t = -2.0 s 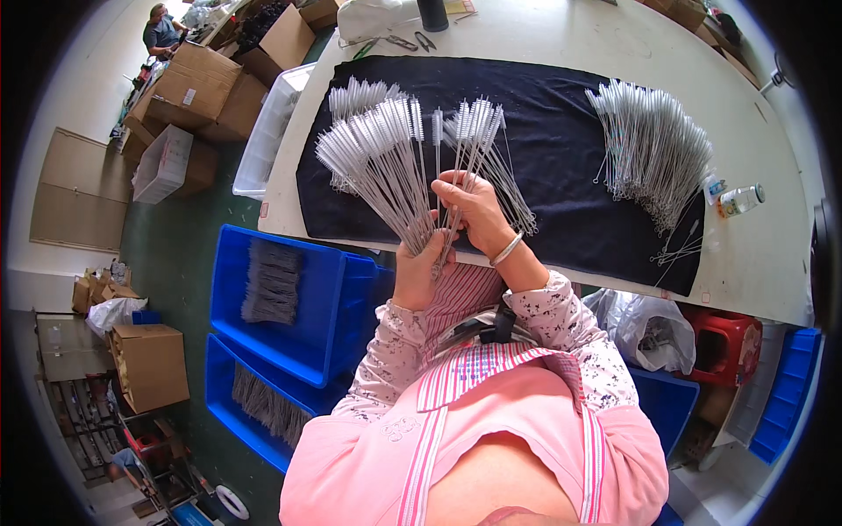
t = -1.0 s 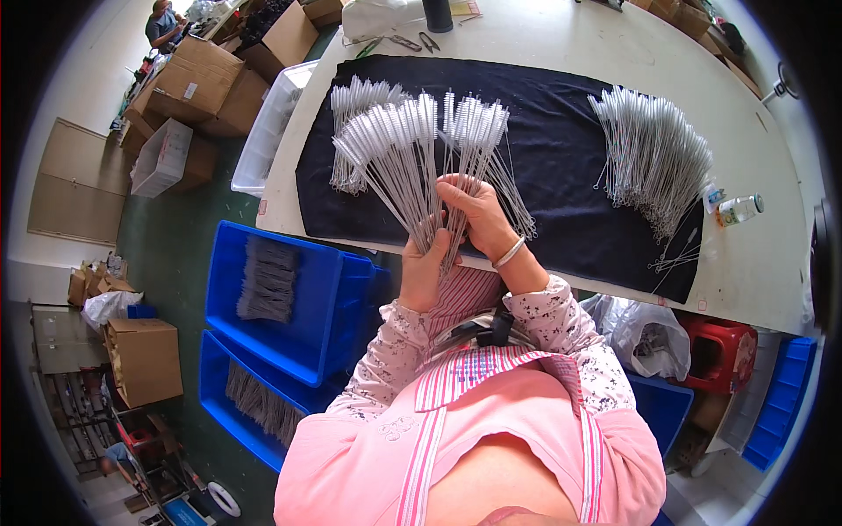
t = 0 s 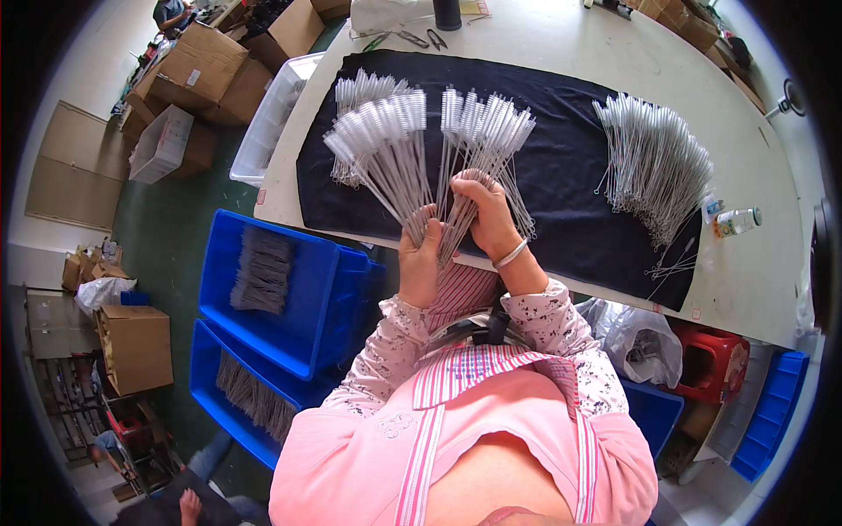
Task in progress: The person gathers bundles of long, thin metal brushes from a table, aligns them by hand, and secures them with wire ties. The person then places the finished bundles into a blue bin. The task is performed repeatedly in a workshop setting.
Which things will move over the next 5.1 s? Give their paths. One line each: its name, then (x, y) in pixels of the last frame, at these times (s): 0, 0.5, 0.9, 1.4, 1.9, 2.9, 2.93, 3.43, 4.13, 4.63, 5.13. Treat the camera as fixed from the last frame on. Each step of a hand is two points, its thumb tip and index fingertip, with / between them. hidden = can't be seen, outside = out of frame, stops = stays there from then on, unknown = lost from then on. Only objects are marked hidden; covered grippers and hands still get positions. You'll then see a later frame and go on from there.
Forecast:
bundle of white-bristled wire brushes: (421, 168) (413, 171) (412, 173) (406, 176) (401, 181) (431, 171) (431, 172) (431, 172) (438, 172) (426, 179) (418, 180)
left hand: (437, 220)/(433, 212) (434, 226)/(432, 214) (433, 228)/(438, 218) (432, 226)/(428, 214) (425, 223)/(425, 223) (450, 238)/(449, 218) (451, 239)/(449, 219) (455, 238)/(446, 213) (459, 239)/(458, 222) (446, 234)/(439, 209) (442, 233)/(431, 211)
right hand: (459, 181)/(458, 181) (450, 181)/(449, 181) (440, 186)/(436, 182) (442, 183)/(442, 184) (443, 185)/(447, 187) (447, 193)/(438, 187) (446, 194)/(439, 187) (454, 191)/(451, 187) (464, 177)/(451, 185) (474, 170)/(456, 180) (470, 170)/(456, 164)

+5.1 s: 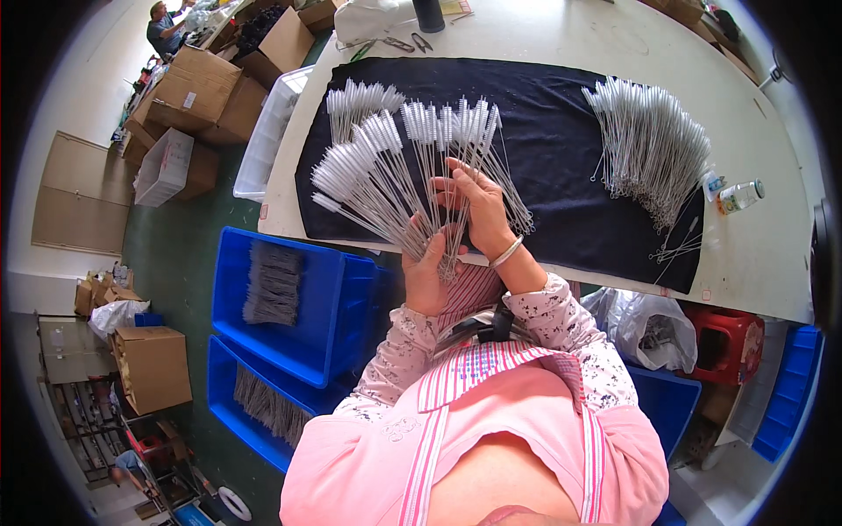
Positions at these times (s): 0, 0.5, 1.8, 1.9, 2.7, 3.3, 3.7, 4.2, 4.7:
bundle of white-bristled wire brushes: (410, 184) (429, 180) (513, 158) (512, 159) (501, 166) (511, 170) (525, 175) (499, 178) (498, 182)
single wire brush: hidden hidden hidden hidden hidden (566, 143) (630, 144) (646, 144) (671, 256)
left hand: (438, 234)/(426, 214) (462, 232)/(448, 210) (520, 226)/(511, 195) (520, 226)/(511, 195) (510, 227)/(498, 197) (516, 250)/(507, 208) (513, 257)/(511, 220) (489, 258)/(488, 229) (497, 255)/(495, 228)
right hand: (461, 169)/(447, 164) (494, 169)/(478, 166) (539, 177)/(535, 172) (537, 178)/(535, 173) (539, 180)/(531, 182) (552, 181)/(547, 187) (604, 173)/(595, 167) (654, 146)/(638, 137) (710, 239)/(702, 241)

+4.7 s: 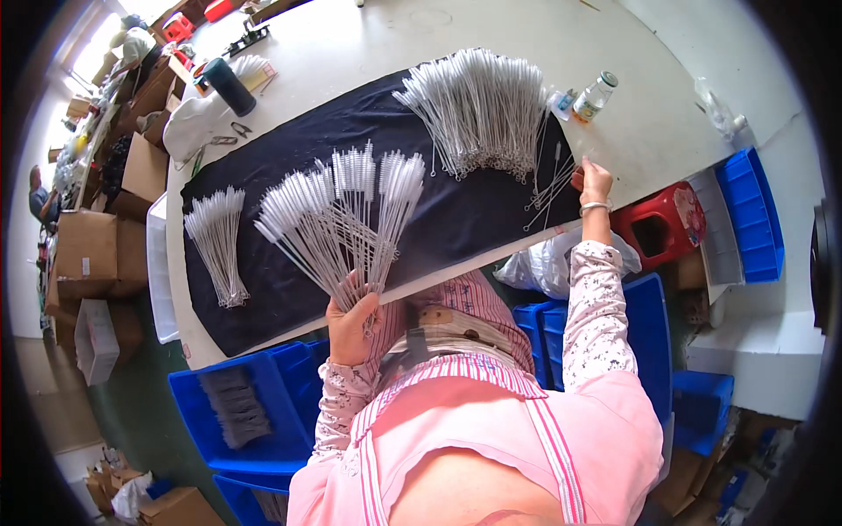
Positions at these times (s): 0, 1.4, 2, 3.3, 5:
bundle of white-bristled wire brushes: (345, 230) (317, 286) (316, 288) (218, 233) hidden
small bunch of wire brushes: hidden (331, 207) (303, 244) hidden hidden
left hand: (375, 294)/(365, 270) (366, 310)/(362, 294) (330, 299)/(356, 283) (251, 256)/(209, 274) (456, 130)/(454, 127)
right hand: (585, 155)/(578, 162) (355, 228)/(361, 217) (332, 276)/(325, 250) (376, 277)/(374, 271) (474, 133)/(468, 116)

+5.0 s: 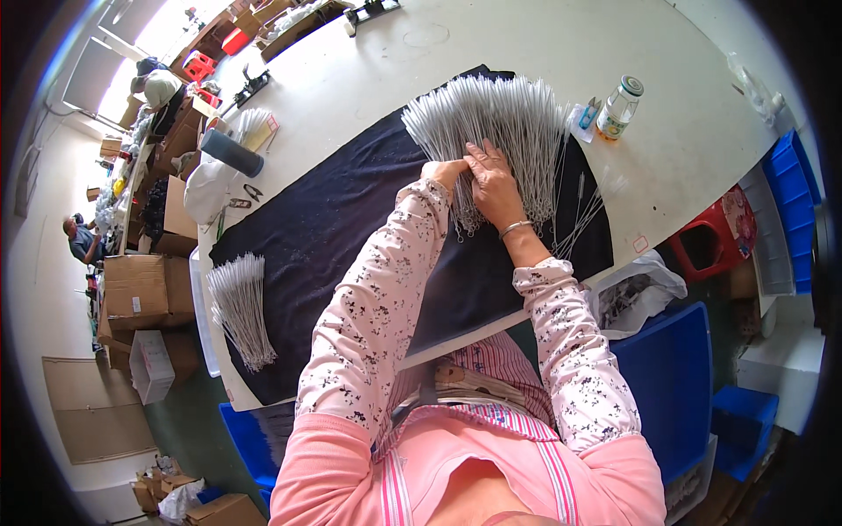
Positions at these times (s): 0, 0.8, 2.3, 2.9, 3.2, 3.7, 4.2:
bundle of white-bristled wire brushes: (445, 147) (421, 161) (345, 234) (337, 277) (345, 299) (352, 325) (329, 303)
left hand: (465, 168)/(464, 163) (439, 164)/(441, 164) (369, 223)/(361, 218) (372, 277)/(368, 273) (379, 306)/(364, 299) (366, 342)/(345, 314) (352, 303)/(336, 281)
right hand: (481, 174)/(471, 155) (462, 178)/(457, 160) (448, 196)/(454, 181) (391, 338)/(392, 319) (385, 349)/(391, 337) (382, 345)/(371, 360) (263, 360)/(282, 335)

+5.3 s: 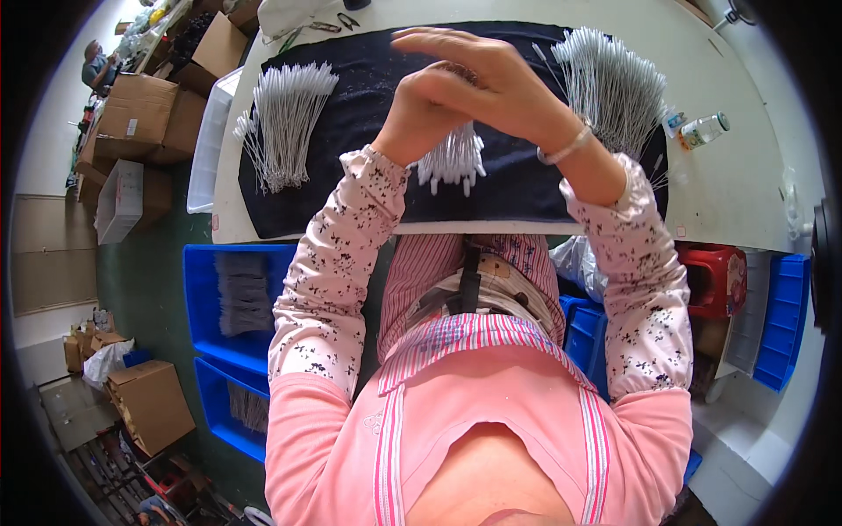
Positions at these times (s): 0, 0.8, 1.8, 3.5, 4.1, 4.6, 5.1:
bundle of white-bristled wire brushes: (450, 131) (454, 144) (397, 145) (392, 163) (399, 156) (466, 94) (477, 108)
left hand: (477, 106)/(468, 76) (468, 225)/(482, 214) (446, 228)/(434, 195) (440, 227)/(436, 213) (433, 226)/(421, 208) (314, 152)/(246, 158) (293, 128)/(245, 153)
right hand: (425, 76)/(416, 51) (449, 176)/(431, 165) (429, 149)/(421, 149) (432, 155)/(434, 161) (382, 209)/(403, 184) (478, 132)/(487, 96) (397, 126)/(409, 104)

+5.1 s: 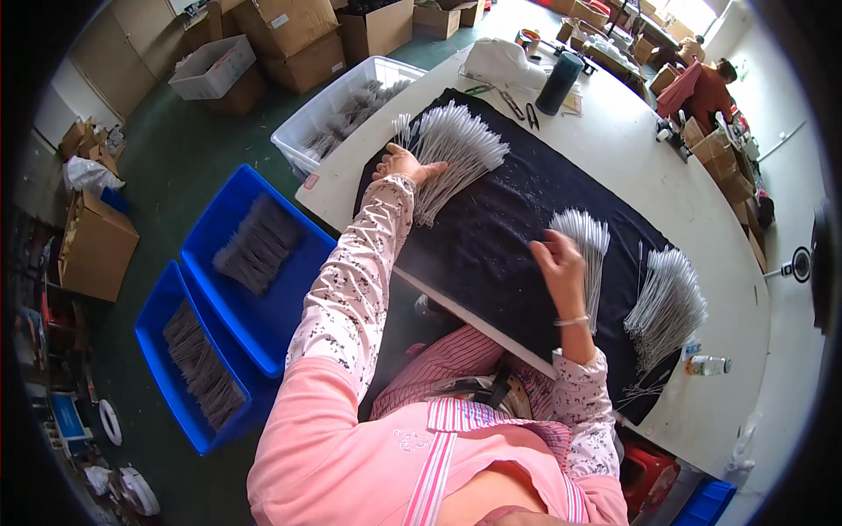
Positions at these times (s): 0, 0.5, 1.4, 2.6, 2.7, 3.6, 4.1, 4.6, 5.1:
thick bundle of wire brushes: (447, 160) (447, 157) (443, 147) (421, 170) (421, 170) (445, 197) (431, 192) (428, 182) (419, 186)
left hand: (447, 168)/(385, 145) (443, 172)/(412, 168) (441, 147)/(420, 160) (422, 186)/(440, 186) (425, 191)/(442, 191) (464, 193)/(481, 195) (431, 142)/(450, 143) (416, 135)/(438, 132) (440, 170)/(456, 144)
right hand: (535, 245)/(551, 233) (452, 178)/(447, 183) (423, 158)/(434, 179) (440, 186)/(433, 194) (439, 187)/(433, 196) (452, 220)/(462, 207) (429, 145)/(440, 150) (417, 129)/(428, 132) (430, 186)/(435, 159)

